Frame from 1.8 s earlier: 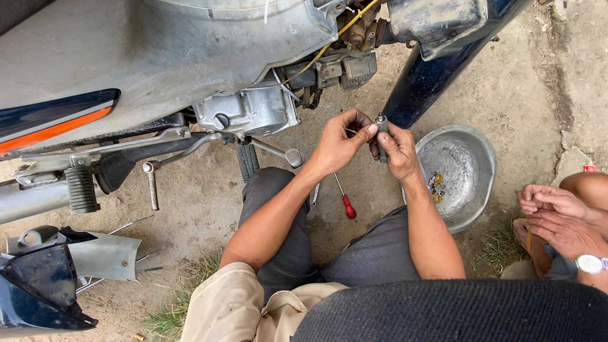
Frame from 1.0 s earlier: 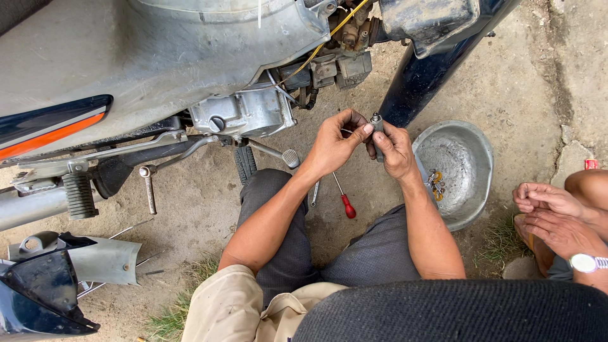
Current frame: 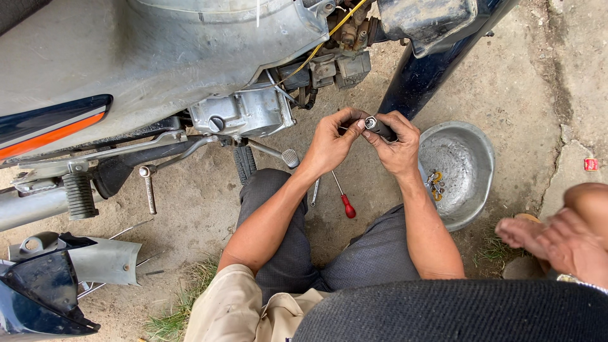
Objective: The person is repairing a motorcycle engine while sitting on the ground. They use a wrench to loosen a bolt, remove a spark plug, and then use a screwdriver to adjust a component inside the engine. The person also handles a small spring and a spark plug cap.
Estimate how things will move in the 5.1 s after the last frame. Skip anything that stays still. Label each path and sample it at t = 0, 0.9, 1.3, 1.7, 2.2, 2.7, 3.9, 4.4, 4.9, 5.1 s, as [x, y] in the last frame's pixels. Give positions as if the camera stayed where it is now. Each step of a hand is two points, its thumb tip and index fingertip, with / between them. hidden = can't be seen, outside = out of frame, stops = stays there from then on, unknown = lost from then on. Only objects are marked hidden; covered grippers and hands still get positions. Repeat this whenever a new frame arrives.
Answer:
metal tubular spark plug socket: [381, 129] [382, 129] [379, 129] [379, 130] [378, 128] [378, 128] [377, 130] [349, 165] [377, 165] [377, 165]
spark plug with white insulator: [370, 123] [372, 120] [373, 117] [372, 116] [373, 115] [376, 113] [348, 108] [346, 113] [347, 111] [343, 107]
left hand: [365, 120]/[372, 119] [365, 120]/[371, 120] [365, 120]/[368, 123] [365, 120]/[368, 124] [367, 120]/[369, 123] [372, 122]/[374, 123] [343, 100]/[343, 96] [340, 100]/[348, 100] [343, 100]/[354, 98] [339, 96]/[346, 94]
right hand: [362, 128]/[370, 120] [365, 127]/[370, 125] [367, 128]/[370, 132] [368, 129]/[371, 132] [369, 127]/[369, 133] [373, 126]/[368, 135] [361, 129]/[366, 129] [351, 171]/[353, 167] [293, 177]/[306, 183] [290, 199]/[289, 206]

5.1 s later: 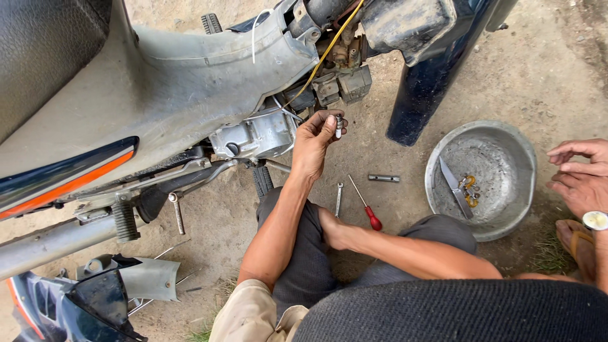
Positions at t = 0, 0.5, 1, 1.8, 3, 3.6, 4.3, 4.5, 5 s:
spark plug with white insulator: [339, 125] [362, 143] [369, 143] [367, 140] [370, 140] [377, 138] [372, 139] [385, 137] [408, 128]
left hand: [333, 116]/[341, 112] [357, 135]/[364, 130] [364, 140]/[363, 133] [358, 132]/[354, 135] [367, 139]/[366, 129] [375, 151]/[366, 121] [378, 160]/[370, 158] [395, 177]/[383, 161] [387, 162]/[374, 143]
right hand: [303, 216]/[304, 223] [357, 163]/[367, 140] [372, 150]/[368, 148] [379, 147]/[381, 140] [375, 148]/[379, 137] [382, 142]/[378, 141] [378, 145]/[369, 148] [390, 140]/[381, 144] [411, 136]/[401, 139]

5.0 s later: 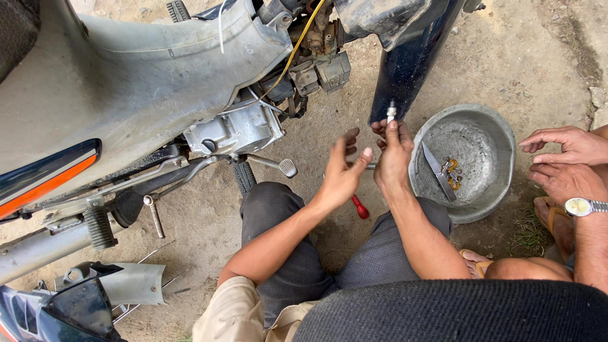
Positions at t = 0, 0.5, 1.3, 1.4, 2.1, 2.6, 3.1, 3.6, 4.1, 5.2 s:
spark plug with white insulator: [391, 113] [384, 115] [353, 130] [352, 131] [346, 134] [350, 136] [356, 137] stops
left hand: [371, 149]/[357, 130] [360, 143]/[350, 124] [350, 132]/[348, 123] [349, 132]/[348, 123] [343, 126]/[343, 118] [346, 131]/[348, 123] [351, 134]/[353, 124] [355, 136]/[355, 126] [353, 133]/[352, 126] [357, 137]/[352, 130]
right hand: [394, 121]/[385, 124] [383, 119]/[380, 121] [349, 138]/[359, 132] [349, 139]/[360, 134] [347, 141]/[352, 135] [346, 143]/[351, 142] [346, 142]/[362, 143] [349, 140]/[366, 144] [348, 141]/[364, 148] [349, 139]/[360, 144]

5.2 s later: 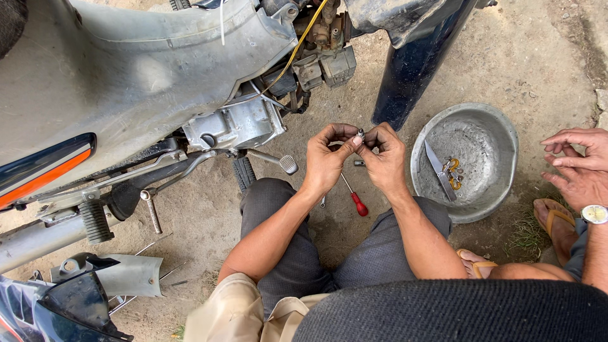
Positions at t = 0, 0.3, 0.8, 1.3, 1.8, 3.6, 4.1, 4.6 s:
spark plug with white insulator: [360, 137] [362, 139] [360, 137] [350, 128] [359, 133] hidden hidden hidden
left hand: [362, 137]/[357, 129] [365, 141]/[356, 133] [366, 143]/[356, 137] [341, 121]/[340, 119] [356, 140]/[352, 132] [333, 224]/[319, 195] [331, 226]/[318, 195] [323, 231]/[314, 198]
right hand: [353, 138]/[365, 144] [353, 139]/[362, 142] [353, 139]/[357, 142] [355, 134]/[353, 129] [370, 128]/[368, 124] unknown

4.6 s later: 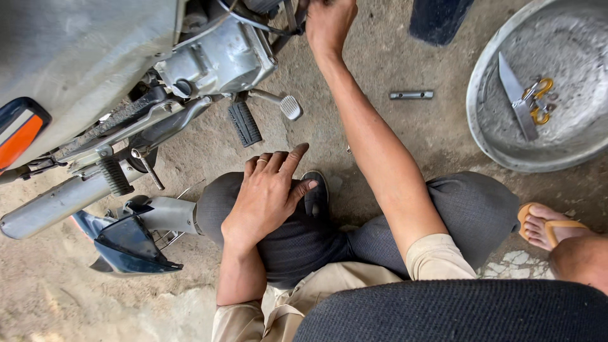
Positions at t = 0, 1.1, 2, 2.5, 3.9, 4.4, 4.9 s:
left hand: [316, 184]/[306, 144] [309, 193]/[301, 155] [310, 193]/[300, 155] [311, 193]/[301, 156] [307, 194]/[297, 158] [313, 195]/[309, 153] [325, 190]/[324, 149]

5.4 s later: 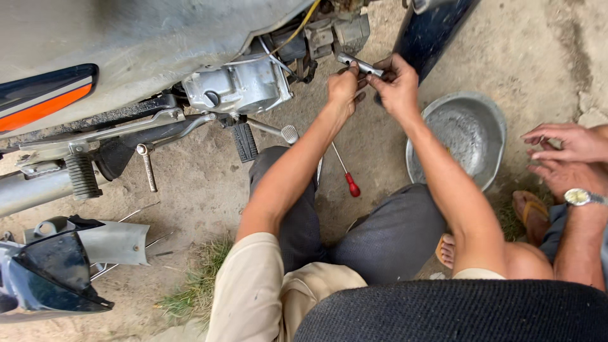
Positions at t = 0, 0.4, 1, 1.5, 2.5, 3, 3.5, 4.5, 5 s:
metal tubular spark plug socket: [361, 66] [343, 54] [334, 52] [336, 54] [334, 53] [335, 53] [334, 51] [335, 52] hidden
left hand: [357, 64]/[358, 73] [337, 49]/[339, 57] [333, 49]/[333, 57] [336, 48]/[335, 57] [335, 47]/[333, 58] [332, 52]/[331, 60] [332, 49]/[332, 57] stops
right hand: [367, 77]/[377, 70] [351, 66]/[359, 55] [350, 50]/[344, 66] [356, 48]/[343, 70] [347, 51]/[340, 69] [338, 57]/[340, 66] [345, 50]/[343, 64] [349, 51]/[341, 69] [344, 53]/[347, 64]

